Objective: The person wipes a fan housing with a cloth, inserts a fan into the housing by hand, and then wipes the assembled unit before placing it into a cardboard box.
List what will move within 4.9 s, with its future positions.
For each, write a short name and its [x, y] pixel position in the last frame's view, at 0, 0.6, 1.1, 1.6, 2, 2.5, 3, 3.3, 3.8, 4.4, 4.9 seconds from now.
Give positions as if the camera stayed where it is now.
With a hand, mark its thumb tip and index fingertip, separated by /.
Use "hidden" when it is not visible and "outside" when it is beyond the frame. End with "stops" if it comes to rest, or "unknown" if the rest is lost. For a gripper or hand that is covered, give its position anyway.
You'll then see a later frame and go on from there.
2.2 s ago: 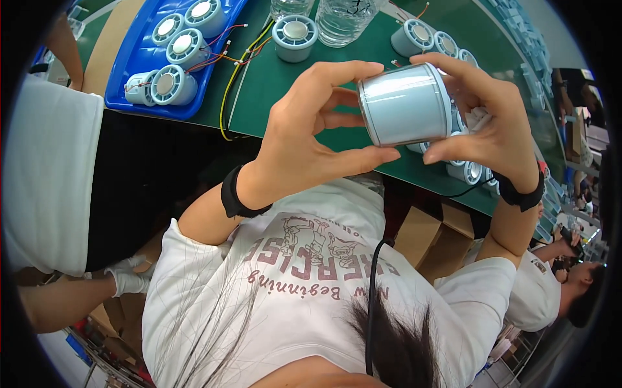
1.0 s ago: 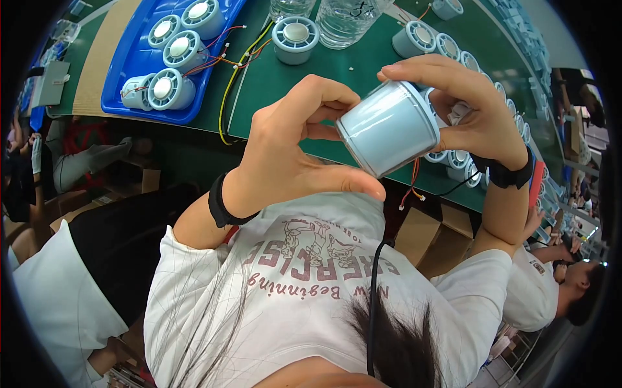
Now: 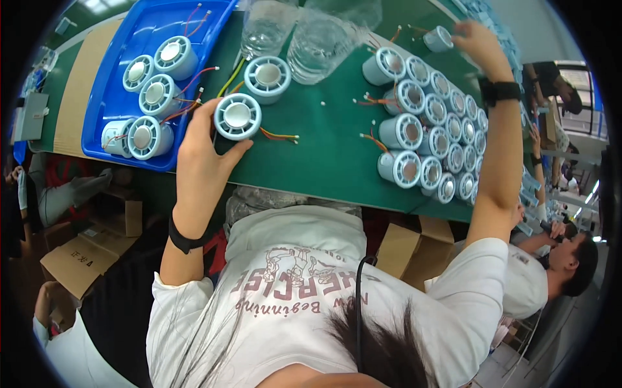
light blue fan unit with wires: [438, 40] [455, 51] [398, 229] [379, 243] [373, 107] [375, 97] stops
light blue fan unit with wires: hidden hidden hidden hidden hidden outside [379, 14] [408, 26] [415, 178] [368, 191] [375, 139]
crumpled white cloth: [454, 102] [480, 84] [423, 241] [431, 229] [428, 131] [416, 68] [406, 38] [421, 66] [460, 197] [405, 209] hidden
left hand: [245, 145]/[221, 97] [275, 168]/[267, 123] [368, 234]/[379, 185] [353, 255]/[363, 209] [341, 184]/[336, 159] [342, 174]/[347, 130] [314, 171]/[315, 132] [332, 155]/[339, 110] [382, 211]/[383, 142] [305, 193]/[313, 184] [250, 139]/[213, 101]
right hand: [447, 39]/[448, 20] [459, 65]/[457, 34] [406, 217]/[408, 158] [390, 239]/[397, 188] [369, 136]/[393, 90] [425, 114]/[437, 85] [389, 29]/[374, 0] [420, 52]/[406, 6] [416, 219]/[434, 121] [366, 210]/[376, 149] [360, 146]/[395, 125]

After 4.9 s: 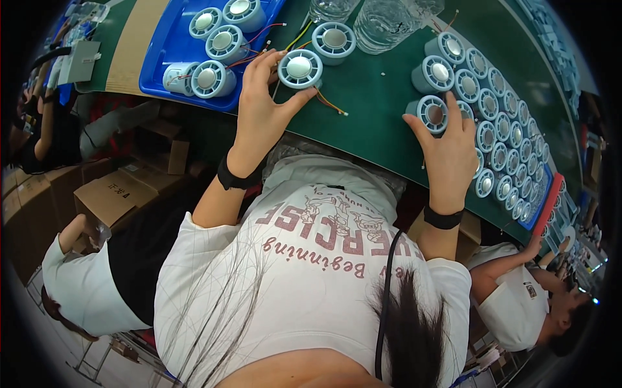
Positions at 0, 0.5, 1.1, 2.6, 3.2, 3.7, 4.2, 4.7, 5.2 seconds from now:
light blue fan unit with wires: [299, 70] [348, 116] [371, 121] [372, 100] stops
light blue fan unit with wires: [333, 43] [333, 43] [333, 43] [369, 121] [377, 135] [364, 136] [424, 169] [422, 171] [319, 167]
crumpled white cloth: hidden hidden hidden [421, 159] [425, 164] [410, 170] [410, 186] [409, 200] [408, 214]
left hand: [310, 91]/[279, 53] [372, 163]/[331, 65] [346, 76]/[311, 22] [326, 51]/[402, 61] [357, 184]/[388, 54] [363, 177]/[381, 85] [385, 241]/[404, 106] [384, 234]/[434, 85] [326, 196]/[339, 138]
right hand: [413, 118]/[448, 106] [372, 156]/[385, 119] [370, 147]/[395, 109] [366, 160]/[410, 93] [382, 159]/[415, 102] [376, 169]/[395, 116] [383, 189]/[432, 126] [376, 194]/[402, 113] [399, 202]/[408, 165]

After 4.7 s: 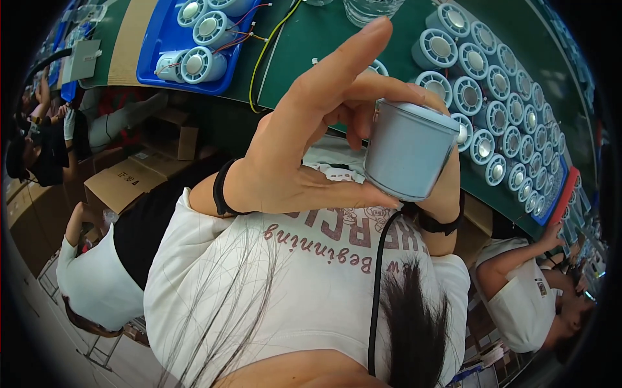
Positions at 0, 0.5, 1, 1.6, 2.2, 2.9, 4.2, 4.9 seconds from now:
light blue fan unit with wires: [410, 150] [306, 151] [347, 143] [371, 138] hidden hidden hidden hidden
crumpled white cloth: [404, 186] [404, 201] [377, 172] [398, 172] [416, 173] hidden hidden hidden
left hand: [370, 222]/[405, 40] [312, 179]/[331, 117] [350, 134]/[358, 133] [376, 127]/[384, 127] [420, 169]/[427, 166] [406, 161]/[420, 145] [412, 173]/[421, 156] [416, 177]/[423, 163]
right hand: [365, 177]/[393, 87] [396, 187]/[401, 146] [377, 170]/[377, 167] [382, 144]/[385, 142] [419, 174]/[423, 174] [417, 150]/[417, 147] [425, 156]/[428, 157] [419, 153]/[422, 153]

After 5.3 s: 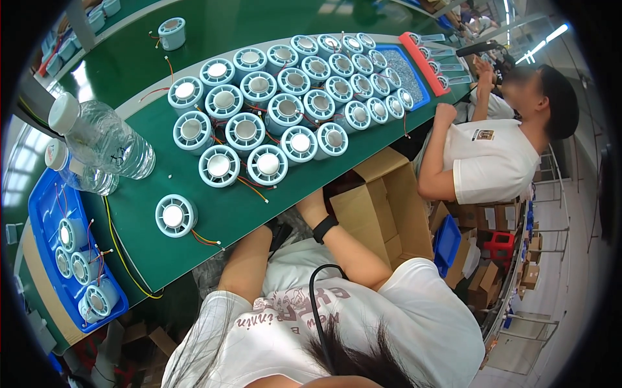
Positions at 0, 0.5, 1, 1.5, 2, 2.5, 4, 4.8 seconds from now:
light blue fan unit with wires: hidden hidden hidden [302, 212] [228, 260] [141, 171] [113, 254] [137, 238]
light blue fan unit with wires: [172, 33] [172, 33] [172, 33] [172, 33] [172, 33] [172, 33] [295, 9] [212, 131]
clear plastic fan housing: hidden hidden hidden hidden hidden [136, 258] hidden [131, 234]
crumpled white cloth: hidden hidden hidden [342, 222] [253, 252] [166, 123] hidden [235, 80]
left hand: [311, 210]/[307, 194] [312, 203]/[305, 190] [312, 199]/[306, 190] [311, 222]/[304, 208] [238, 266]/[207, 241] [161, 258]/[108, 236] [96, 316]/[93, 209] [96, 318]/[148, 162]
right hand: [290, 182]/[290, 179] [295, 179]/[296, 176] [289, 182]/[286, 178] [343, 215]/[331, 212] [240, 294]/[206, 233] [175, 224]/[132, 121] [292, 9]/outside [249, 149]/[167, 84]

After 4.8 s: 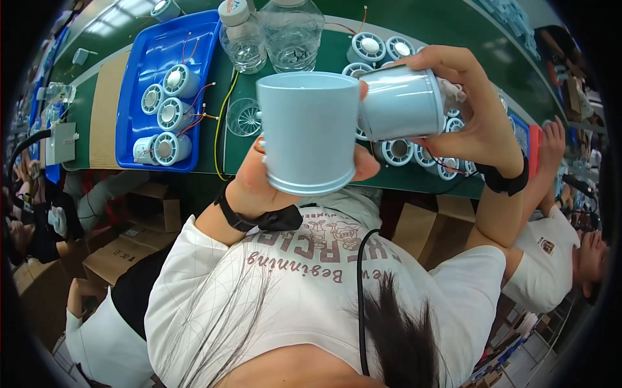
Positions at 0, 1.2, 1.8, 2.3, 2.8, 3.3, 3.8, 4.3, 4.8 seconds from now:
light blue fan unit with wires: [309, 132] [386, 184] [379, 185] [340, 153] [348, 158] [382, 165] [363, 184] [318, 185] [264, 151]
light blue fan unit with wires: [400, 102] [467, 240] [462, 218] [458, 216] hidden hidden hidden hidden hidden
crumpled white cloth: [452, 93] hidden hidden hidden [448, 210] [383, 198] [415, 150] [312, 227] [297, 186]
left hand: [221, 168]/[337, 82] [367, 247]/[394, 132] [379, 187]/[391, 133] [326, 171]/[355, 121] [308, 146]/[358, 153] [353, 147]/[380, 156] [332, 162]/[369, 162] [268, 156]/[328, 163] [230, 157]/[266, 125]
right hand: [419, 135]/[413, 55] [436, 240]/[455, 236] [437, 222]/[438, 228] [383, 256]/[394, 257] [438, 214]/[452, 201] [392, 183]/[390, 170] [407, 154]/[415, 147] [334, 205]/[340, 194] [312, 199]/[301, 190]

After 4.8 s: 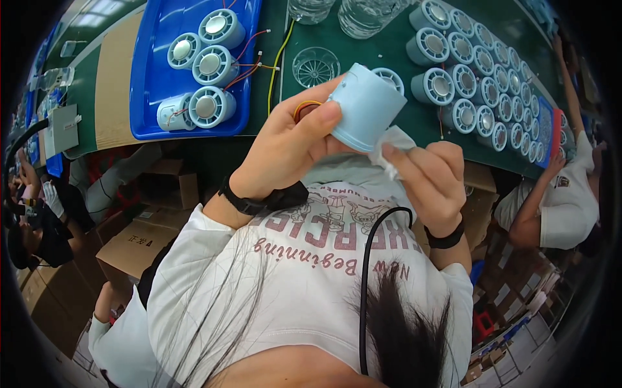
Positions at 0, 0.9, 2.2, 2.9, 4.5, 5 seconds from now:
light blue fan unit with wires: [365, 108] [151, 58] [159, 71] stops
light blue fan unit with wires: hidden hidden outside outside [496, 27] [518, 69]
clear plastic fan housing: [316, 68] [316, 68] [361, 99] [366, 130] [192, 6] [192, 6]
crumpled white cloth: [391, 149] [442, 73] [366, 105] [511, 103] hidden [542, 92]
left hand: [337, 110]/[356, 79] [162, 82]/[129, 57] [372, 137]/[342, 50] [358, 152]/[338, 115] [185, 55]/[156, 12] [441, 115]/[478, 76]
right hand: [402, 165]/[401, 154] [451, 69]/[443, 50] [394, 111]/[391, 86] [496, 120]/[493, 92] [505, 37]/[498, 7] [510, 99]/[512, 43]

